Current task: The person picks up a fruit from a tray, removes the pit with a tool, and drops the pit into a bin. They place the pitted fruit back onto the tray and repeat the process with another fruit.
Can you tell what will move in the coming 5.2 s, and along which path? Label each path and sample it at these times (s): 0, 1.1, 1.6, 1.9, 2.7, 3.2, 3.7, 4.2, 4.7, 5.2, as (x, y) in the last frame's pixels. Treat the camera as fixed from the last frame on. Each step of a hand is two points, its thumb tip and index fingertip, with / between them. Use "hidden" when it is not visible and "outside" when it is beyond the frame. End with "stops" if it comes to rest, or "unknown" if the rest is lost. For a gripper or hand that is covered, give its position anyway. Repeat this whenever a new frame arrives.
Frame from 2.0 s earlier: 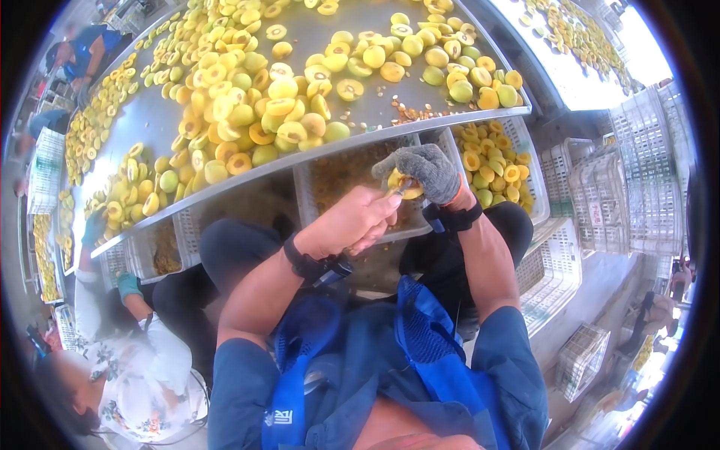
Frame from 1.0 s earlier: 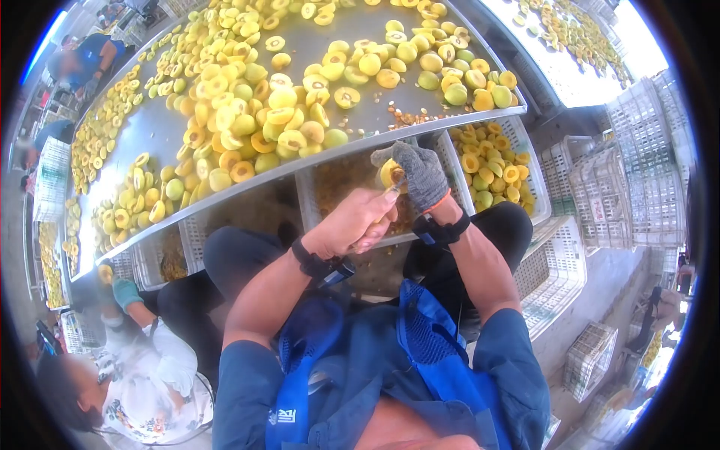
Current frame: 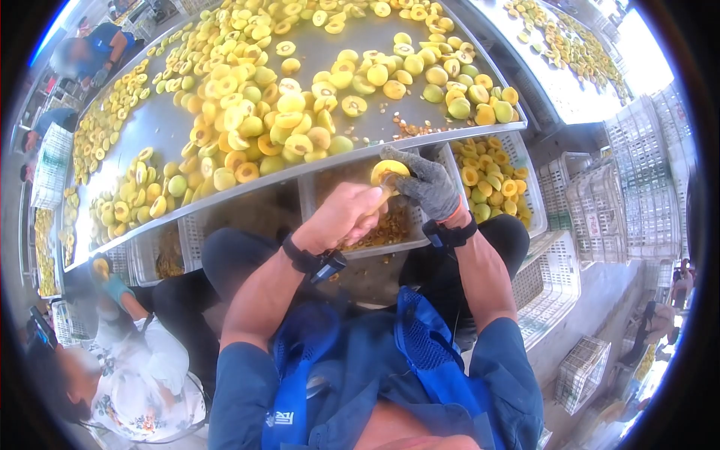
metal pitting tool: (384, 192) (370, 200) (321, 167) (332, 178) (354, 168) (346, 163) (366, 173) (375, 172) (377, 171) (381, 170)
yellow-green peach half: (353, 106) (353, 106) (347, 115) (356, 180) (374, 179) (368, 167) (395, 154) (387, 158) stops
left hand: (379, 189)/(384, 212) (371, 208)/(354, 211) (332, 164)/(323, 170) (332, 157)/(352, 179) (367, 168)/(377, 173) (354, 161)/(366, 167) (371, 179)/(369, 183) (378, 187)/(367, 188) (383, 185)/(377, 186) (385, 185)/(376, 187)
right hand: (391, 183)/(388, 155) (375, 114)/(380, 105) (347, 126)/(347, 104) (374, 188)/(352, 155) (389, 177)/(387, 164) (374, 174)/(375, 161) (394, 162)/(399, 141) (392, 164)/(396, 143) (388, 168)/(399, 141) (394, 164)/(402, 138)

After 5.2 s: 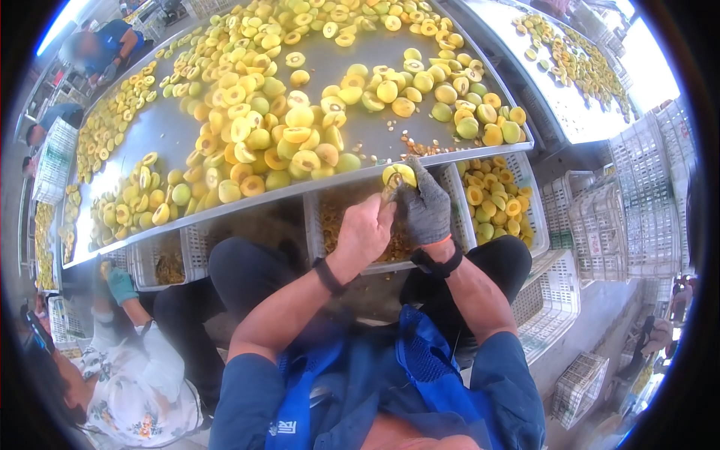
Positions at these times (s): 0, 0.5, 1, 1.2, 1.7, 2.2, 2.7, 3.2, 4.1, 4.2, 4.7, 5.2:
metal pitting tool: (389, 191) (390, 193) (391, 193) (391, 194) (391, 193) (390, 200) (391, 208) (393, 208) (396, 198) stops
yellow-green peach half: (398, 178) (398, 178) (400, 178) (401, 179) (401, 177) (402, 185) (406, 190) (408, 189) (405, 180) stops
left hand: (393, 207)/(384, 209) (396, 207)/(389, 210) (394, 206)/(385, 210) (396, 208)/(386, 212) (393, 208)/(383, 210) (391, 214)/(380, 217) (395, 218)/(385, 222) (395, 218)/(382, 221) (402, 210)/(390, 215) (402, 207)/(393, 219) stops
right hand: (403, 185)/(411, 159) (403, 184)/(411, 159) (403, 185)/(409, 159) (405, 185)/(410, 158) (405, 190)/(407, 162) (407, 194)/(403, 167) (410, 198)/(405, 171) (412, 198)/(405, 167) (407, 186)/(410, 156) (408, 183)/(412, 155) (406, 185)/(408, 156) (404, 189)/(403, 159)

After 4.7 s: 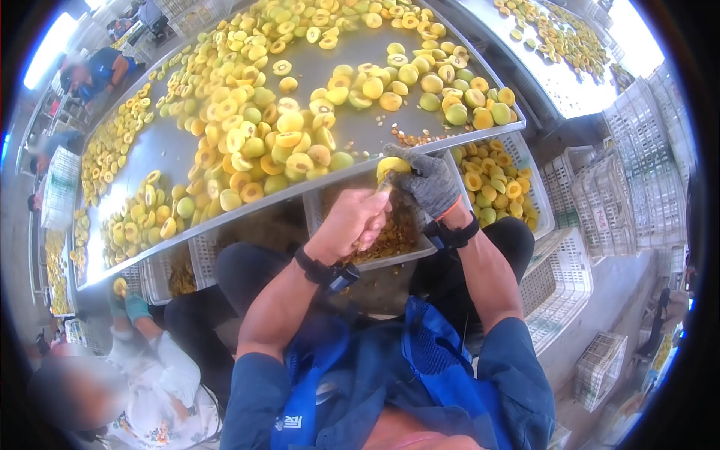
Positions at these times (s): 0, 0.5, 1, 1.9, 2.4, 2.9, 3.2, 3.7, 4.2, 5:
metal pitting tool: (384, 188) (383, 188) (383, 200) (386, 202) (376, 210) (364, 221) (377, 223) (376, 226) (376, 229) (382, 234)
yellow-green peach half: (393, 170) (390, 170) (389, 180) (392, 180) (395, 180) (487, 151) hidden hidden hidden hidden
left hand: (387, 192)/(387, 212) (385, 192)/(385, 212) (386, 205)/(385, 222) (387, 207)/(388, 227) (368, 223)/(369, 240) (368, 233)/(352, 226) (377, 237)/(361, 232) (378, 240)/(366, 235) (378, 243)/(365, 237) (379, 246)/(372, 242)
right hand: (393, 176)/(393, 147) (392, 179)/(389, 151) (391, 189)/(386, 161) (394, 189)/(389, 161) (401, 186)/(395, 168) (486, 157)/(489, 136) (498, 165)/(503, 149) (478, 175)/(483, 163) (470, 177)/(475, 167) (359, 157)/(355, 141)

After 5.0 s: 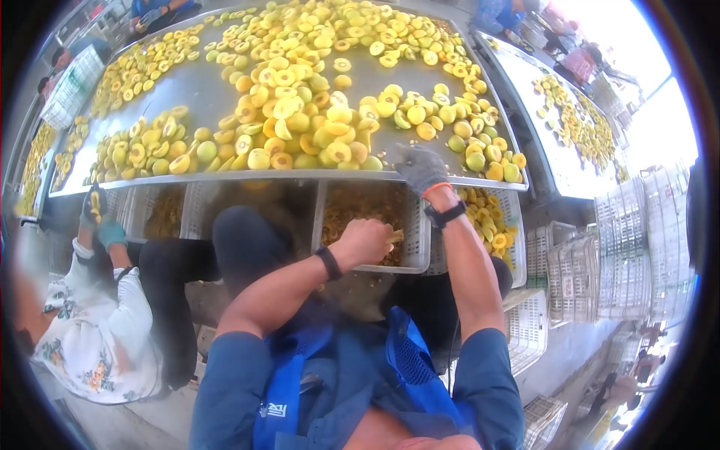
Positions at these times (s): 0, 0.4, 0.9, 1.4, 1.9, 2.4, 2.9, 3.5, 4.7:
metal pitting tool: (395, 236) (382, 230) (355, 184) (364, 189) (369, 197) (375, 191) (396, 202) (416, 228) (419, 229)
orange-yellow peach half: (357, 152) (362, 149) (369, 186) (376, 202) (382, 221) (394, 207) (421, 214) stops
left hand: (389, 246)/(383, 241) (373, 238)/(366, 236) (372, 178)/(371, 193) (379, 188)/(382, 199) (385, 202)/(384, 213) (385, 189)/(399, 199) (403, 215)/(401, 205) (415, 238)/(405, 237) (420, 237)/(415, 254)
right hand: (398, 165)/(397, 151) (364, 153)/(365, 135) (384, 187)/(375, 172) (391, 195)/(389, 190) (394, 212)/(394, 204) (413, 222)/(421, 204) (418, 222)/(429, 202) (423, 228)/(439, 209) (427, 232)/(436, 206)

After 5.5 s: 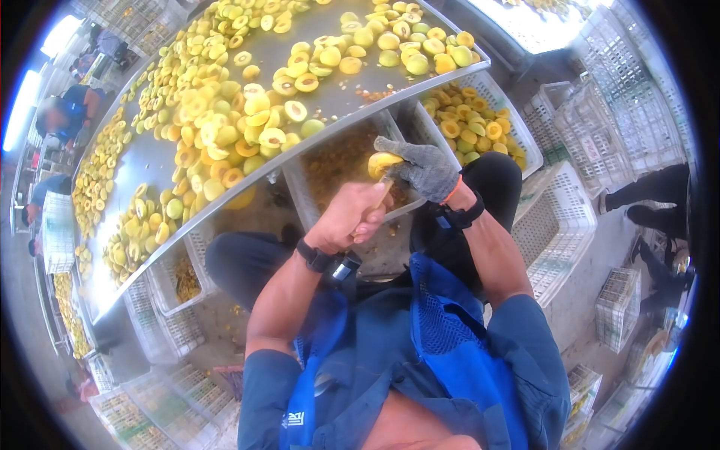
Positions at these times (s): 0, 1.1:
metal pitting tool: (385, 183) (326, 167)
left hand: (382, 185)/(386, 206) (332, 174)/(319, 174)

